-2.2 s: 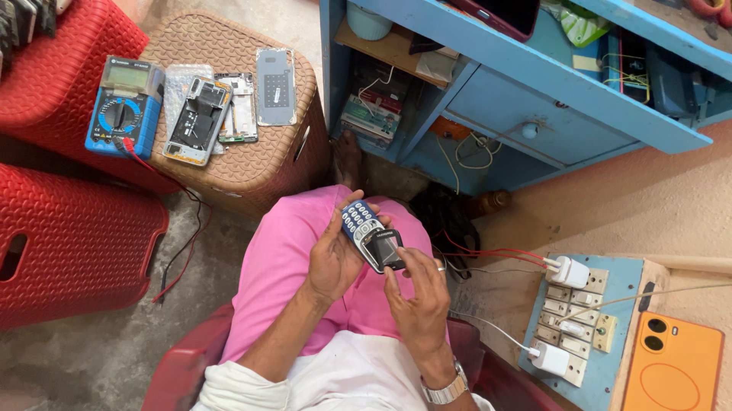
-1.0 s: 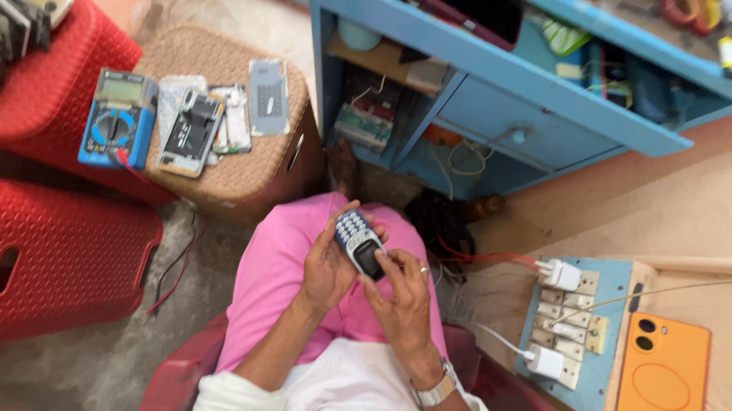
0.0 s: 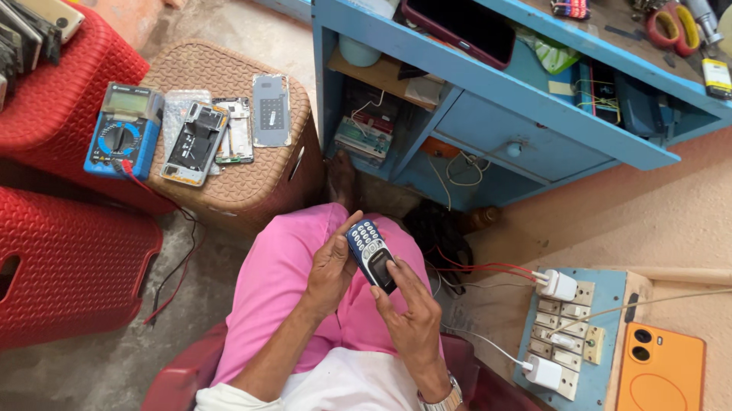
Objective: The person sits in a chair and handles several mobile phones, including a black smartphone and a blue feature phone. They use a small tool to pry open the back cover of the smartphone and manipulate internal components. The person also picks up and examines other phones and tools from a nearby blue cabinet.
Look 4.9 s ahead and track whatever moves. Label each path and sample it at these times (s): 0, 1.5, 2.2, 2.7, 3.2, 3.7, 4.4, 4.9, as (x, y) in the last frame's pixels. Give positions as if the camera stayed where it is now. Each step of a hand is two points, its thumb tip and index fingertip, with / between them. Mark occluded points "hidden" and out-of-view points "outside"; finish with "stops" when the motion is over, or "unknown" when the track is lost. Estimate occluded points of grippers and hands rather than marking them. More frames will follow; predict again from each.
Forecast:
blue feature phone: (373, 255) (375, 265) (386, 287) (386, 276) outside hidden hidden hidden
opened smartphone with silver frame and black interior: (196, 144) (196, 144) (196, 144) (196, 144) (196, 144) (196, 144) (201, 153) (210, 141)
left hand: (339, 237)/(360, 216) (373, 262)/(371, 253) (385, 281)/(399, 271) (378, 277)/(390, 259) (364, 250)/(368, 240) (378, 257)/(380, 249) (384, 256)/(387, 245) (375, 255)/(375, 250)
right hand: (376, 289)/(392, 261) (397, 280)/(401, 258) (404, 283)/(402, 263) (418, 259)/(414, 246) outside outside (212, 173)/(228, 189) (235, 158)/(243, 171)

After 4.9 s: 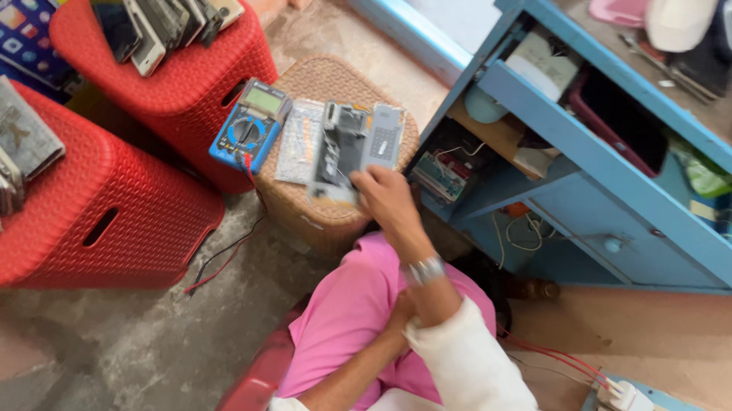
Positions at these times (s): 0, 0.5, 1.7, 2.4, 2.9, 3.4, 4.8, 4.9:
opened smartphone with silver frame and black interior: (340, 153) (454, 347) (459, 364) (453, 364) (453, 363) (451, 362) (450, 374) (449, 373)
left hand: (436, 300)/(436, 294) (458, 308)/(485, 299) (472, 346)/(484, 322) (472, 347)/(484, 325) (472, 350)/(487, 327) (468, 347)/(484, 325) (464, 351)/(476, 334) (464, 350)/(475, 332)
right hand: (355, 175)/(358, 189) (453, 364)/(446, 364) (489, 334)/(486, 329) (483, 329)/(479, 327) (480, 330)/(478, 327) (481, 331)/(477, 328) (482, 342)/(483, 343) (483, 344)/(483, 342)

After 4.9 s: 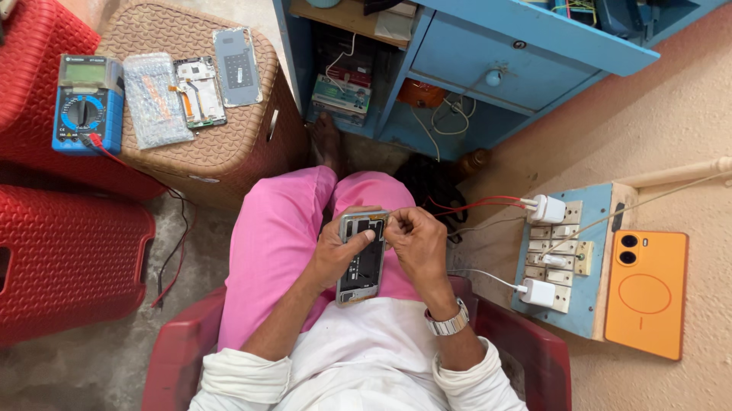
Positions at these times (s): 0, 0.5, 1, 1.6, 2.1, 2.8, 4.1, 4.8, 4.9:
right hand: (388, 220)/(390, 219) (383, 218)/(385, 207) (386, 222)/(391, 222) (399, 229)/(404, 233) (409, 218)/(408, 235) (391, 223)/(391, 223) (391, 223)/(387, 220) (388, 228)/(393, 225) (389, 228)/(394, 226)

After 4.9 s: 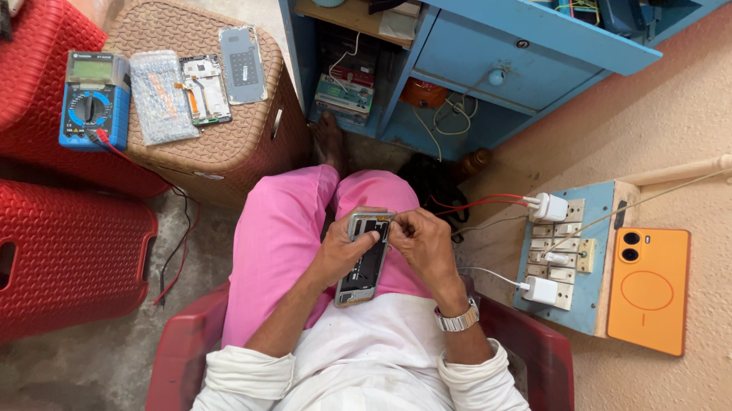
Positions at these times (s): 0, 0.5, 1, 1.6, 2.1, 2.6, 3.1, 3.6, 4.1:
right hand: (391, 225)/(396, 224) (394, 226)/(394, 224) (391, 229)/(395, 223) (395, 229)/(395, 223) (397, 227)/(402, 225) (395, 228)/(395, 221) (395, 232)/(401, 230) (429, 223)/(425, 230) (401, 232)/(406, 238)

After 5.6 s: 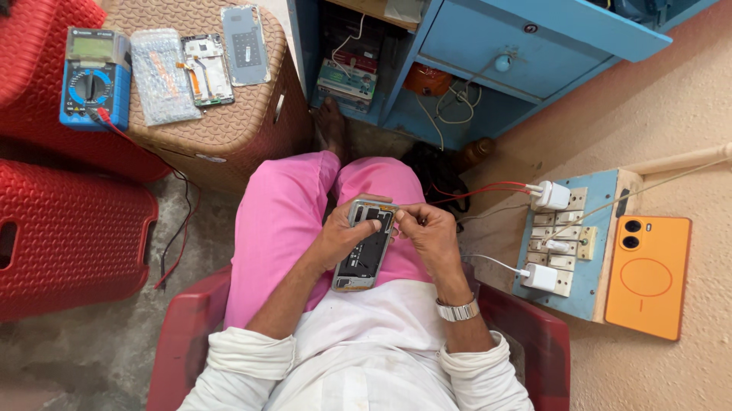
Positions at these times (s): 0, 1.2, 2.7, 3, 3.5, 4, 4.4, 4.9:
right hand: (397, 212)/(393, 211) (400, 214)/(400, 212) (397, 220)/(397, 214) (399, 216)/(396, 213) (394, 219)/(397, 219) (395, 217)/(392, 209) (393, 217)/(397, 214) (411, 219)/(412, 227)

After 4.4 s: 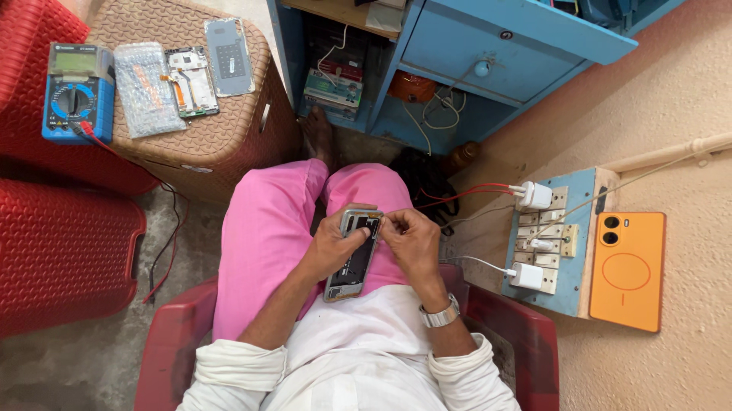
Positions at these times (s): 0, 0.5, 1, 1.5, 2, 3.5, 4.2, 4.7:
opened smartphone with silver frame and black interior: (352, 255) (349, 254) (340, 240) (337, 237) (341, 239) (346, 244) stops
left hand: (365, 231)/(375, 211) (365, 233)/(375, 215) (346, 213)/(355, 196) (341, 206)/(350, 189) (347, 208)/(358, 193) (356, 218)/(367, 199) stops
right hand: (383, 221)/(386, 218) (400, 222)/(401, 231) (488, 402)/outside (495, 402)/(476, 397) (387, 208)/(386, 194) (375, 214)/(376, 208) stops

